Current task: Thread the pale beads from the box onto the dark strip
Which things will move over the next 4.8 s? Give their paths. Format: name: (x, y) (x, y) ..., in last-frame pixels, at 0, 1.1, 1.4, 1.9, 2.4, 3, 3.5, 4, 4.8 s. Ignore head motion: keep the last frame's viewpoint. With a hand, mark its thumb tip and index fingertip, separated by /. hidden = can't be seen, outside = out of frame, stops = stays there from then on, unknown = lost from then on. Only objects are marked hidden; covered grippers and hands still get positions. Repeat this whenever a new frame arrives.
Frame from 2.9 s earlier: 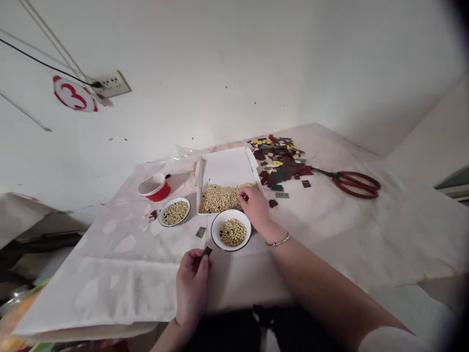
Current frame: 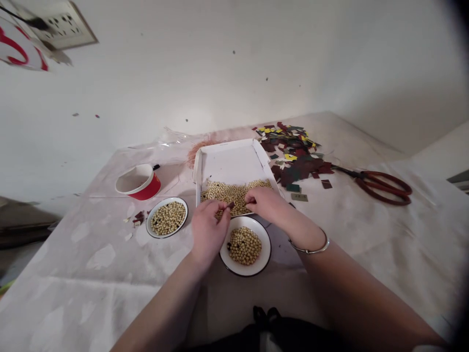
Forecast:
small dark red-brown strip: (230, 206) (232, 212) stops
left hand: (228, 209)/(230, 211) (233, 215)/(234, 220) (231, 216)/(235, 220) (232, 217)/(235, 221) (233, 217)/(235, 222) (233, 218)/(235, 223) (232, 218)/(235, 223) (232, 219)/(235, 223) (233, 217)/(236, 219)
right hand: (249, 205)/(248, 207) (237, 214)/(239, 219) (244, 205)/(244, 207) (247, 210)/(248, 217) (250, 211)/(251, 218) (248, 211)/(249, 218) (248, 213)/(245, 219) (250, 215)/(248, 217) (240, 214)/(241, 218)

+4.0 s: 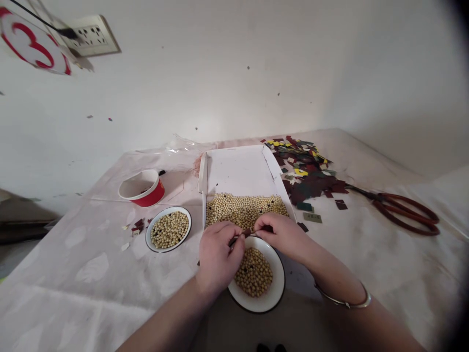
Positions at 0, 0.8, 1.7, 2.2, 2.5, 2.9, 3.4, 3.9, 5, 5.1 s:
right hand: (260, 232)/(257, 235) (249, 232)/(251, 237) (257, 224)/(255, 224) (265, 229)/(259, 235) (266, 230)/(260, 235) (270, 229)/(265, 235) (262, 229)/(258, 231) (265, 221)/(259, 223) (264, 229)/(262, 237) (263, 228)/(262, 236)

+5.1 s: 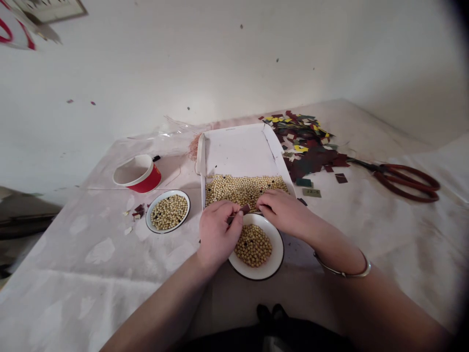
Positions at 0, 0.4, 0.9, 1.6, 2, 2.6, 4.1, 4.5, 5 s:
right hand: (260, 206)/(260, 213) (260, 203)/(261, 211) (259, 204)/(261, 211) (259, 206)/(261, 212) (261, 203)/(262, 211) (262, 200)/(260, 204) (269, 201)/(264, 191) (269, 202)/(266, 202) (261, 199)/(262, 202)

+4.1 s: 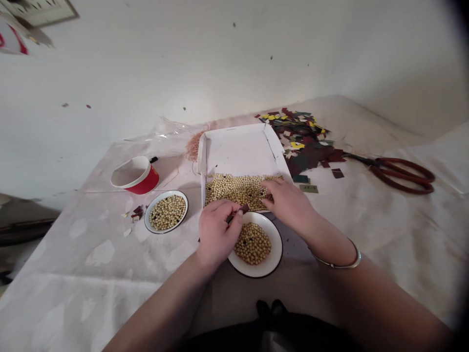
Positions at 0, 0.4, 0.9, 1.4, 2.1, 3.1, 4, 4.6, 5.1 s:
right hand: (267, 198)/(262, 188) (267, 199)/(264, 199) (258, 196)/(259, 199) (246, 205)/(250, 215) (245, 207)/(250, 215) (264, 199)/(262, 199) (243, 208)/(245, 214) (244, 208)/(247, 211) (244, 206)/(250, 214)

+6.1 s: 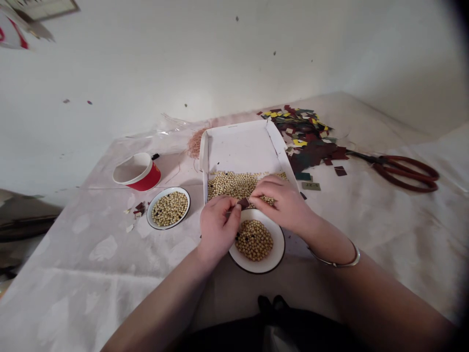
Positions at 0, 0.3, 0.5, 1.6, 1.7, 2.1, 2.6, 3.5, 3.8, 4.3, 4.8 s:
right hand: (252, 198)/(254, 202) (262, 193)/(258, 192) (262, 196)/(257, 192) (264, 197)/(261, 195) (263, 197)/(262, 196) (263, 197)/(261, 195) (265, 197)/(262, 196) (263, 197)/(258, 194) (265, 197)/(262, 198) (262, 197)/(256, 197) (262, 196)/(262, 198)

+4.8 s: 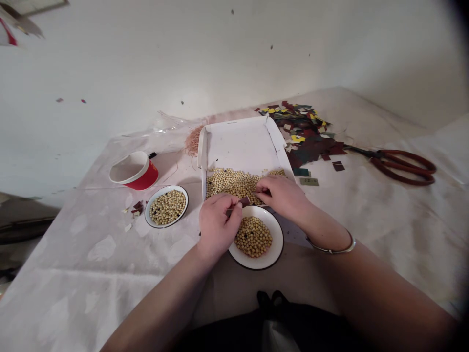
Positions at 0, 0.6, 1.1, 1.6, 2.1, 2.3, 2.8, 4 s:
right hand: (260, 192)/(260, 195) (266, 185)/(262, 186) (262, 184)/(262, 186) (242, 204)/(248, 209) (243, 201)/(250, 207) (243, 201)/(250, 207) (243, 200)/(250, 206) (256, 191)/(253, 188)

